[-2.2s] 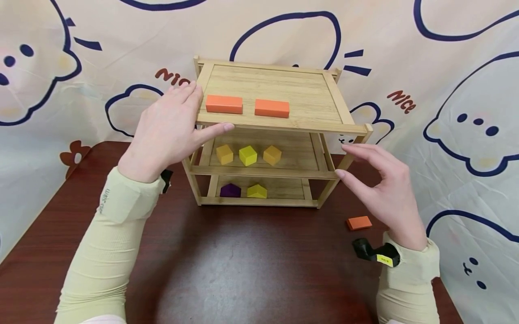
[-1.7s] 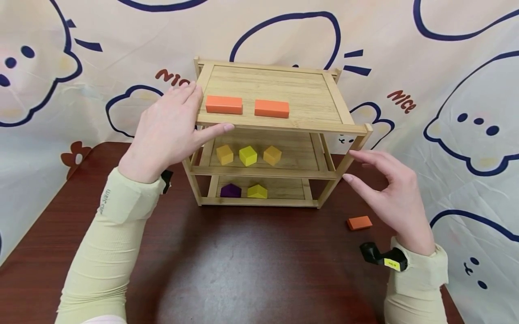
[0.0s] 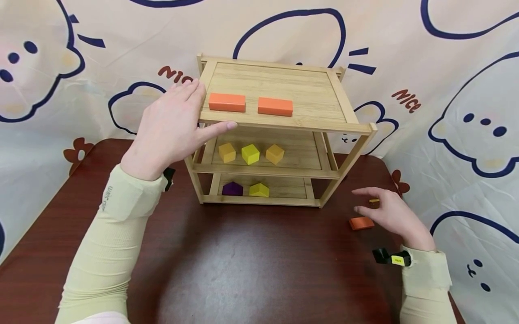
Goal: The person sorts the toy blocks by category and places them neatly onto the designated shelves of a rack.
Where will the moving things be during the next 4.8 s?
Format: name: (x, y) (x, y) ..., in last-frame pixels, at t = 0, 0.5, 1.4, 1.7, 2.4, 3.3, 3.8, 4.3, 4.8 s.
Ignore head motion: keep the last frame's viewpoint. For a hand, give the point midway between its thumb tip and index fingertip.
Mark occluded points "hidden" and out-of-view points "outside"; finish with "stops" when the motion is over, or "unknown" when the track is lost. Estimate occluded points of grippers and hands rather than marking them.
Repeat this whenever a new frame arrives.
orange rectangular block: (361, 223) (361, 223) (358, 221) (357, 218) (353, 215) (348, 213) (346, 212) (343, 211) (339, 210)
right hand: (348, 200) (349, 222) (349, 224) (347, 221) (345, 215) (340, 212) (336, 212) (332, 211) (327, 209)

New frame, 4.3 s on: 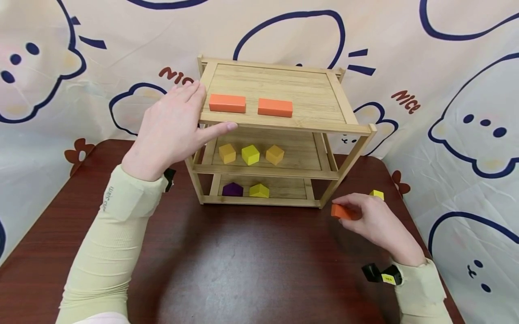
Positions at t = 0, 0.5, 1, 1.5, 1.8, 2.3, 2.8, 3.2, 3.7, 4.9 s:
orange rectangular block: (342, 212) (338, 210) (335, 208) (333, 204) (332, 202) (330, 198) (328, 192) (326, 187) (326, 175) (332, 139)
right hand: (332, 211) (327, 209) (323, 208) (321, 205) (320, 202) (320, 197) (317, 193) (316, 188) (316, 178) (324, 139)

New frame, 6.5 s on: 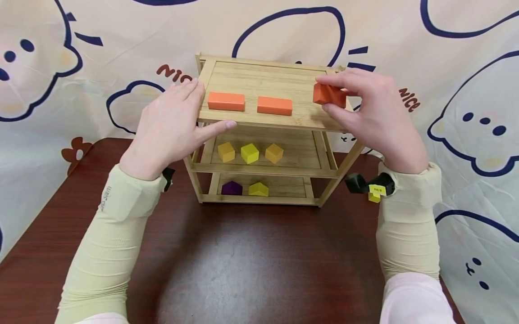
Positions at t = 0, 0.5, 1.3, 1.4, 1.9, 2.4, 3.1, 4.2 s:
orange rectangular block: (329, 95) (325, 101) (323, 108) stops
right hand: (314, 95) (307, 101) (310, 105) (310, 105) (311, 98) (316, 104) (319, 136) (329, 162)

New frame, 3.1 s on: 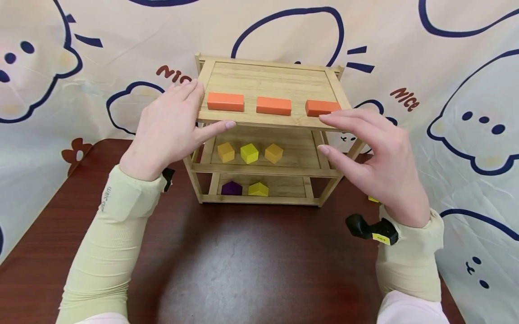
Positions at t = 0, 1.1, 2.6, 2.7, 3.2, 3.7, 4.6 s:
right hand: (318, 135) (329, 162) (371, 151) (371, 150) (362, 147) (344, 158) (331, 173)

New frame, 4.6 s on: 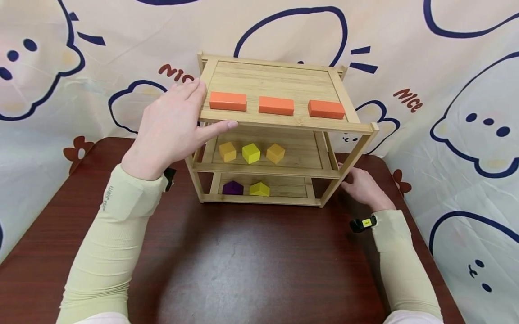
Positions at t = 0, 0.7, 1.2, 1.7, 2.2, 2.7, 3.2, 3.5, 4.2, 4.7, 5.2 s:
purple block: hidden hidden (348, 180) (347, 179) (348, 179) (350, 179) (353, 175) (357, 172) (363, 166) (369, 161) (374, 160)
right hand: (333, 173) (336, 179) (338, 180) (337, 180) (340, 178) (343, 177) (345, 174) (348, 171) (357, 166) (363, 161) (367, 159)

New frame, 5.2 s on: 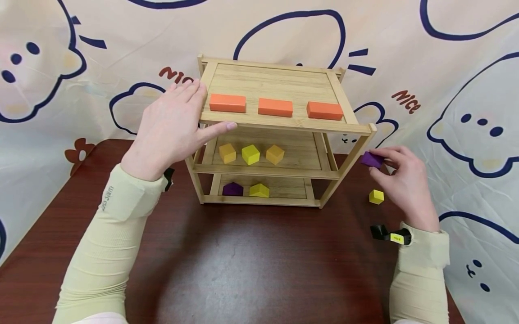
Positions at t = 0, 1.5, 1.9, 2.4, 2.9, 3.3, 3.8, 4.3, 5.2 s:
purple block: (372, 160) (377, 164) (361, 170) (340, 179) (321, 188) (309, 193) (300, 200) (293, 205) (290, 195)
right hand: (366, 159) (368, 163) (353, 172) (331, 181) (312, 190) (301, 196) (292, 202) (285, 206) (282, 196)

